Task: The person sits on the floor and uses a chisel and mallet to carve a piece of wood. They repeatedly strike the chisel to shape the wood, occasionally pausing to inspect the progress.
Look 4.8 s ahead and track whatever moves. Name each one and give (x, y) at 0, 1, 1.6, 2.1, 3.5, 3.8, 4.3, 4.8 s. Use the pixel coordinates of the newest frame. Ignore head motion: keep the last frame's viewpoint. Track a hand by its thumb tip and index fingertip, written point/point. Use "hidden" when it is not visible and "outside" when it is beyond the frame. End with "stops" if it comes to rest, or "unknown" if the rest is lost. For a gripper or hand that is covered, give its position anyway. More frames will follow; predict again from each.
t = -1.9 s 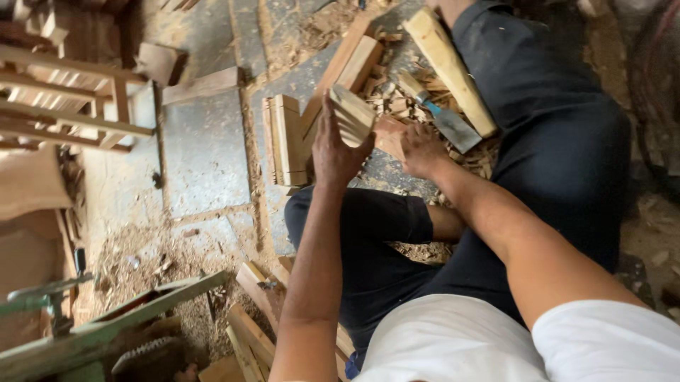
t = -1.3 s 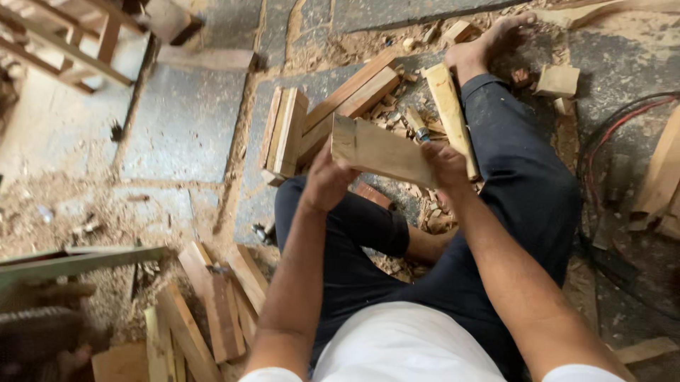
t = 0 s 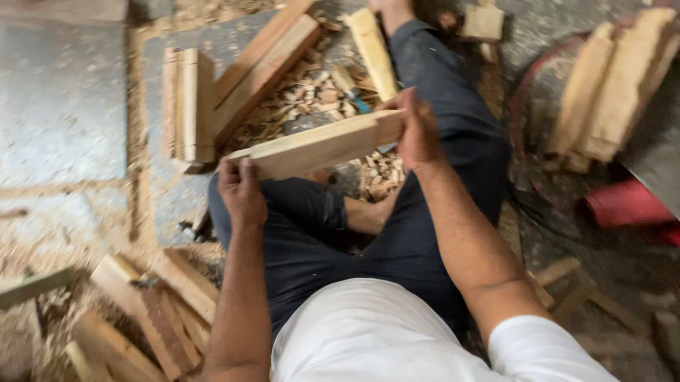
pale wooden plank with cut tenon: (317, 146) (560, 66) stops
pale wooden plank with saw cuts: (198, 106) (198, 106) (195, 81) (211, 94) (246, 196) (252, 197) (304, 151) (308, 160)
reddish wooden support block: (307, 168) (307, 168) (307, 168) hidden hidden hidden (328, 155) (307, 148)
left hand: (247, 160)/(248, 160) (184, 184)/(181, 180) (217, 122)/(184, 102) (215, 138)/(203, 108) (269, 203)/(248, 188) (274, 213)/(266, 191) (251, 224)/(264, 212) (257, 227)/(262, 215)
right hand: (413, 101)/(386, 115) (536, 154)/(554, 143) (491, 145)/(497, 134) (307, 179)/(289, 164) (309, 153)/(294, 137) (310, 166)/(289, 142) (327, 173)/(333, 129) (337, 172)/(331, 121)

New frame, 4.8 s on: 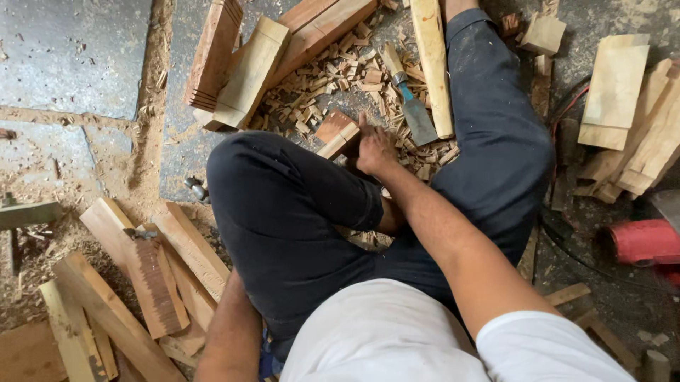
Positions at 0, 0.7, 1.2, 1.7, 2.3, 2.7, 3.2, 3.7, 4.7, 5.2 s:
pale wooden plank with saw cuts: (339, 141) (329, 134) (324, 143) (328, 142) (336, 133) (336, 133) (336, 133) (336, 127) (333, 134) (342, 136)
wide chisel with blue neck: (407, 95) (407, 95) (407, 95) (407, 95) (407, 95) (403, 89) (397, 90) (414, 84) (415, 83) (396, 91)
reddish wooden support block: (336, 128) (345, 112) hidden hidden (363, 154) stops
left hand: (268, 200)/(274, 189) (268, 160)/(265, 135) (258, 179)/(256, 166) (234, 174)/(232, 168) (312, 39)/(308, 20) (325, 89)/(320, 67) (344, 111)/(335, 96) (338, 139)/(331, 120) (338, 161)/(306, 127) (342, 153)/(314, 107)
right hand: (360, 159)/(365, 106) (338, 154)/(329, 112) (335, 150)/(313, 137) (336, 144)/(317, 126) (349, 183)/(351, 187) (411, 125)/(414, 102) (398, 116)/(407, 96) (395, 103)/(400, 88) (390, 89)/(396, 83) (380, 97)/(391, 77)

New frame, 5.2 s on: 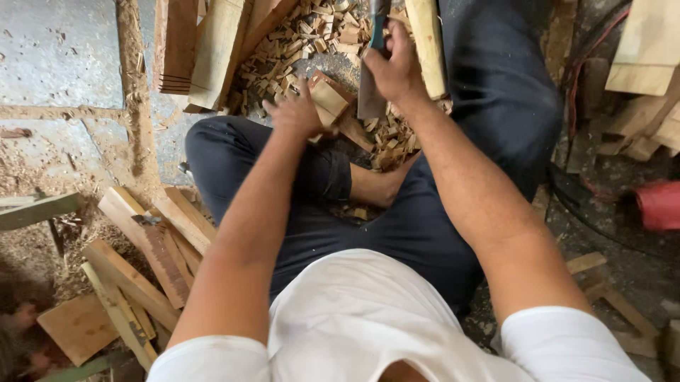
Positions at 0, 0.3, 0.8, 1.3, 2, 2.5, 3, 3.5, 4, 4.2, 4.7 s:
pale wooden plank with saw cuts: (327, 102) (311, 114) stops
wide chisel with blue neck: (376, 45) (298, 42) (276, 55) (252, 55) (257, 70) (219, 54) (273, 74) (279, 87) (273, 77) (261, 63) (295, 18)
yellow wooden club mallet: (427, 42) (427, 42) (431, 14) (413, 21) outside outside (620, 146) (552, 120) (453, 165) (516, 191) (530, 184)
left hand: (331, 120)/(297, 70) (319, 12)/(315, 37) (316, 29)/(314, 38) (306, 26)/(305, 37) (320, 33)/(310, 45) (277, 8)/(285, 17) (343, 43)/(335, 44) (347, 52)/(338, 63) (344, 55)/(335, 47) (335, 44)/(320, 43) (360, 6)/(345, 19)
right hand: (364, 51)/(377, 25) (325, 84)/(328, 54) (431, 63)/(441, 3) (411, 38)/(416, 25) (264, 76)/outside (438, 149)/(505, 47) (519, 199)/(571, 120) (409, 164)/outside (455, 214)/(469, 162) (502, 216)/(523, 185) (508, 219)/(518, 199)

